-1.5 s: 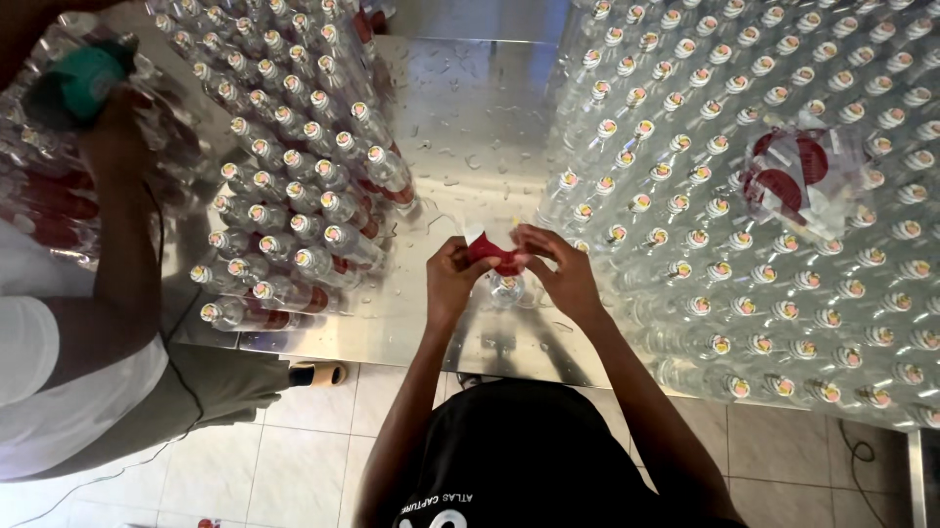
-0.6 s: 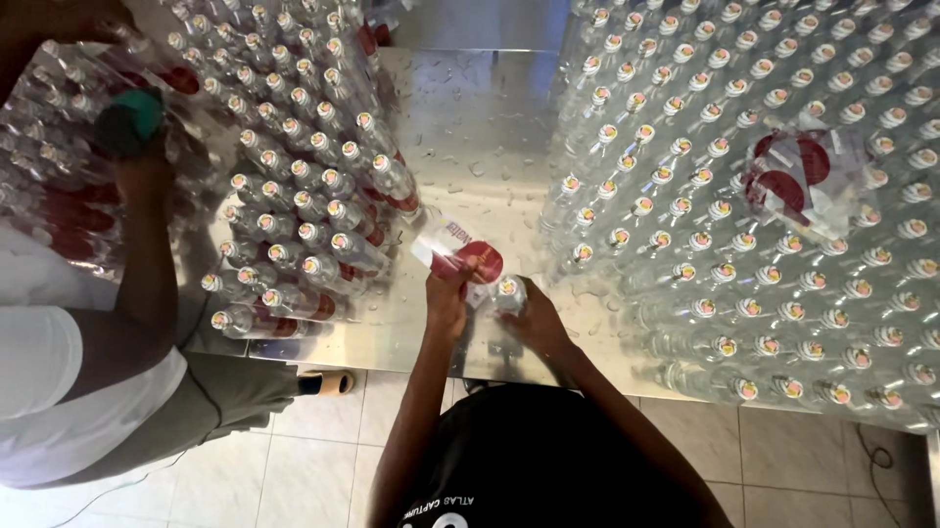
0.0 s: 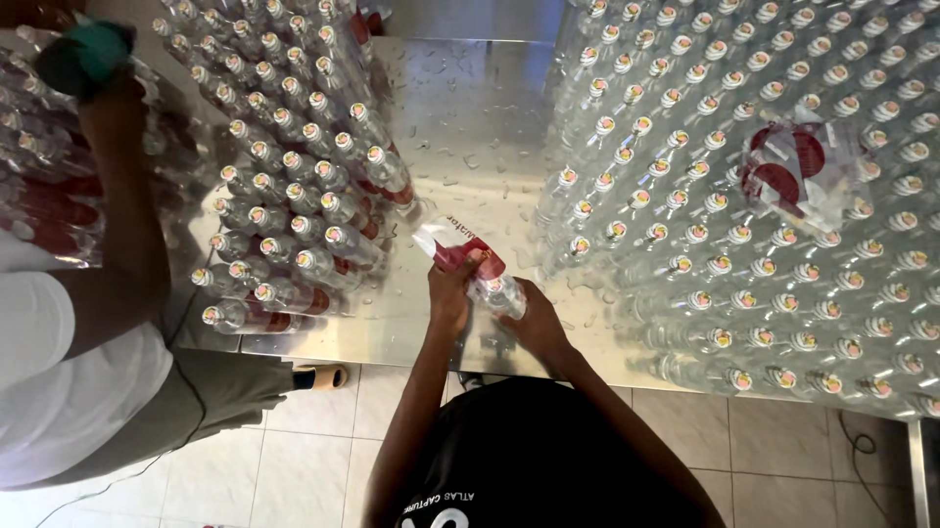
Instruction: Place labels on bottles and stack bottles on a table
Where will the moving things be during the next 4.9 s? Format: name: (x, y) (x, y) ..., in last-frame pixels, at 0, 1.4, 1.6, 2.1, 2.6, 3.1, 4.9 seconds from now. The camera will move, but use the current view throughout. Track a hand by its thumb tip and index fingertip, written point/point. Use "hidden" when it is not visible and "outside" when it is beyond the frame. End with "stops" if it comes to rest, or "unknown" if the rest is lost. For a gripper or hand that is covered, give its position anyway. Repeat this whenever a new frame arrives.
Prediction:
clear capped water bottle: (502, 296) (521, 303) (520, 306) (520, 310) (521, 310) (520, 308) hidden
red and clear label sleeve: (463, 252) (521, 316) (518, 318) (518, 322) (519, 322) (518, 320) hidden
left hand: (488, 250)/(471, 248) (538, 329)/(519, 287) (526, 329)/(513, 290) stops
right hand: (497, 319)/(507, 281) (516, 339)/(535, 263) (498, 334)/(513, 272) (500, 327)/(512, 286) (499, 329)/(511, 286) (495, 328)/(509, 287) (825, 193)/(828, 174)

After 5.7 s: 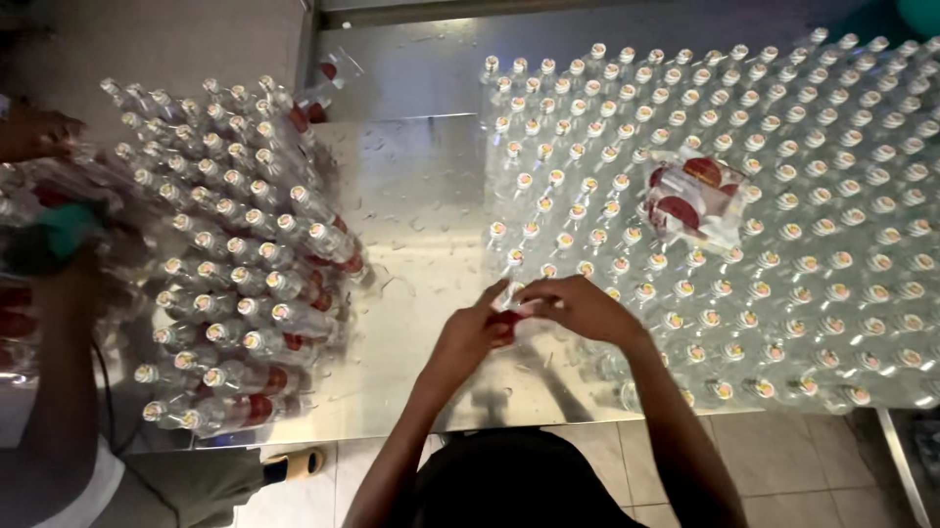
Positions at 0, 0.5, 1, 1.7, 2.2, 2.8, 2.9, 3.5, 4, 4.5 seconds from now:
clear capped water bottle: (513, 298) (508, 304) (429, 328) (429, 328) (429, 328) (428, 333) (428, 338) (441, 333) (434, 330) (433, 337)
red and clear label sleeve: (507, 320) (420, 323) (383, 298) (415, 285) (413, 291) (365, 294) (366, 301) (388, 296) (389, 287) (411, 312)
left hand: (507, 333)/(507, 281) (419, 327)/(396, 305) (396, 308)/(379, 296) (420, 292)/(404, 279) (419, 291)/(405, 302) (365, 292)/(367, 301) (363, 294)/(365, 301) (404, 300)/(394, 287) (418, 305)/(395, 286) (425, 313)/(411, 298)
right hand: (530, 310)/(517, 301) (478, 314)/(518, 296) (437, 337)/(446, 296) (431, 298)/(433, 287) (436, 299)/(432, 286) (422, 358)/(433, 319) (431, 362)/(437, 322) (452, 369)/(461, 323) (429, 362)/(455, 312) (437, 369)/(467, 310)

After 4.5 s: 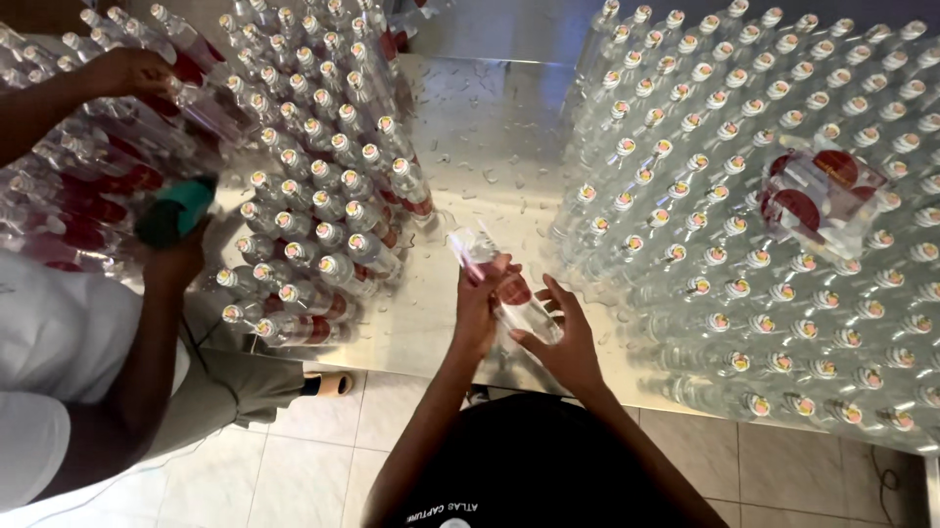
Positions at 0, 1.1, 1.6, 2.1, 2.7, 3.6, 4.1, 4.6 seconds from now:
clear capped water bottle: (513, 298) (484, 278) (489, 313) (492, 319) (423, 317) (341, 321) stops
red and clear label sleeve: (491, 268) (492, 296) (495, 331) (498, 337) (428, 327) (356, 324) (362, 318) (362, 318)
red and clear label sleeve: hidden hidden hidden hidden hidden (820, 195) (831, 190) (572, 337)
left hand: (506, 272)/(490, 254) (520, 302)/(493, 277) (520, 323)/(507, 311) (523, 326)/(514, 315) (459, 324)/(421, 298) (353, 315)/(321, 322) (479, 301)/(464, 289) (578, 336)/(570, 265)
right hand: (514, 330)/(551, 277) (542, 290)/(537, 253) (476, 244)/(460, 248) (483, 250)/(471, 256) (426, 311)/(422, 292) (819, 231)/(809, 209) (823, 229)/(827, 210) (582, 328)/(573, 306)

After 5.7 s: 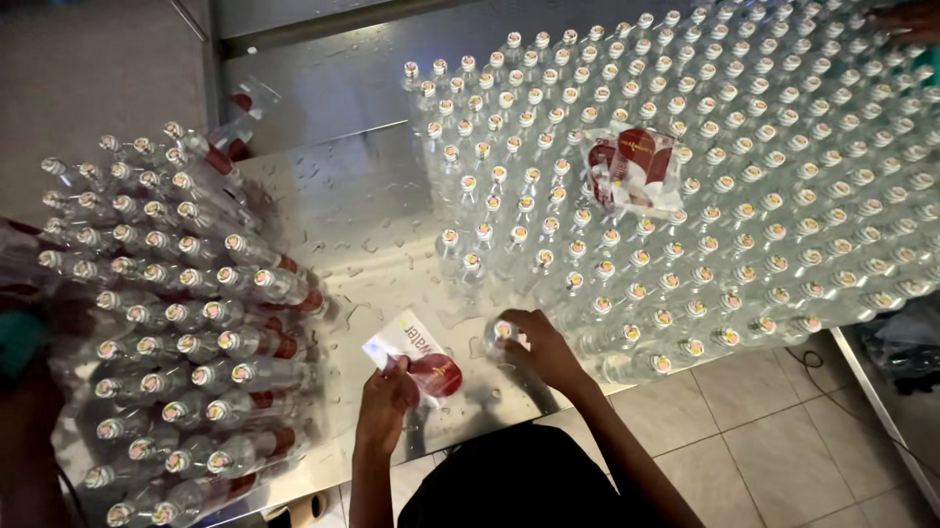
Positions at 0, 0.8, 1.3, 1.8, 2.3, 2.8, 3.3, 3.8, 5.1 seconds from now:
clear capped water bottle: (508, 337) (461, 351) (457, 355) (455, 352) (453, 351) (452, 358) (473, 347) (507, 338) (410, 397)
red and clear label sleeve: (416, 359) (381, 327) (366, 326) (374, 327) (376, 322) (386, 328) (429, 327) (479, 325) (435, 398)
left hand: (407, 362)/(410, 372) (365, 317)/(375, 318) (356, 315)/(362, 318) (362, 318)/(380, 315) (403, 320)/(371, 313) (429, 330)/(394, 316) (483, 339)/(442, 324) (486, 320)/(478, 310) (433, 396)/(408, 394)
right hand: (501, 340)/(501, 315) (468, 385)/(474, 342) (470, 388)/(479, 345) (472, 393)/(477, 348) (471, 391)/(479, 345) (469, 398)/(474, 354) (476, 384)/(493, 331) (558, 357)/(528, 313) (444, 434)/(428, 374)

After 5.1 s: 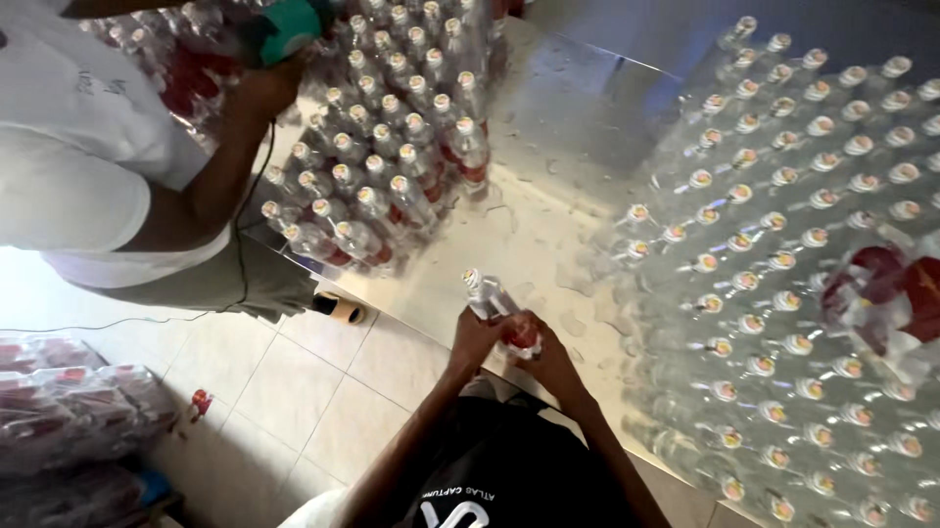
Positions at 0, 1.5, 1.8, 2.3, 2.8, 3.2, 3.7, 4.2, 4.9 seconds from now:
clear capped water bottle: (498, 311) (401, 244) stops
red and clear label sleeve: (514, 329) (413, 253) stops
clear capped water bottle: (620, 260) (620, 260) (620, 260) (620, 260) (620, 260) (622, 281) (615, 300) (611, 311) (583, 331)
red and clear label sleeve: hidden (899, 313) (921, 325) (681, 357) (564, 289) (517, 275) (550, 283) (514, 262) (532, 288)
right hand: (500, 360)/(524, 307) (904, 349)/(912, 351) outside (682, 346)/(680, 341) (607, 288)/(650, 284) (591, 284)/(642, 285) (584, 304)/(627, 296) (578, 312)/(621, 302) (554, 339)/(588, 319)

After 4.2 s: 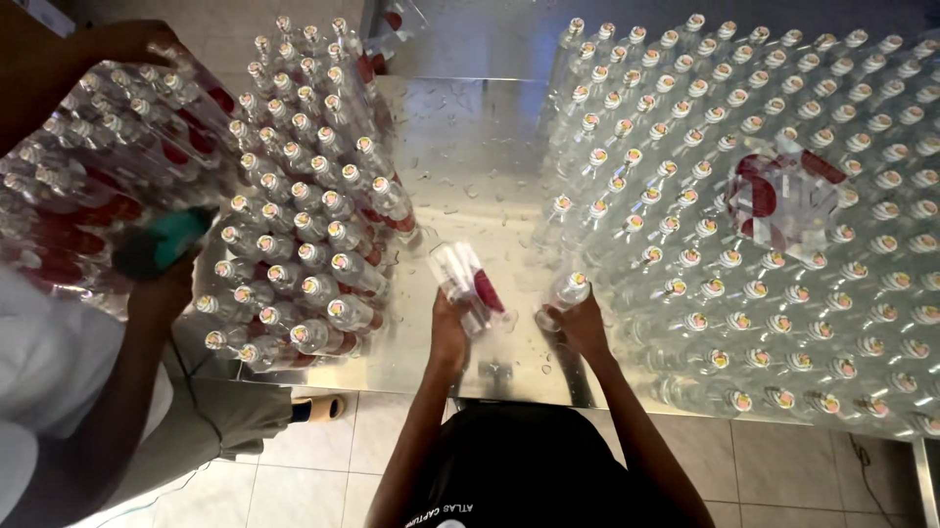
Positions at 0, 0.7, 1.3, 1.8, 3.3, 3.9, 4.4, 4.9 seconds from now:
clear capped water bottle: (568, 293) (555, 320) (553, 317) (525, 336) (512, 317) (508, 317) (511, 313) (512, 308)
red and clear label sleeve: (468, 286) (495, 303) (516, 316) (448, 274) (480, 248) (452, 239) (461, 254) (469, 270)
left hand: (473, 299)/(462, 274) (541, 301)/(520, 276) (520, 316)/(521, 306) (455, 271)/(453, 272) (487, 281)/(474, 262) (472, 266)/(482, 262) (487, 278)/(501, 267) (491, 282)/(491, 264)
right hand: (542, 307)/(573, 283) (533, 339)/(553, 309) (529, 338)/(547, 312) (520, 368)/(537, 329) (512, 361)/(523, 324) (515, 355)/(516, 336) (512, 356)/(528, 323) (507, 341)/(536, 295)

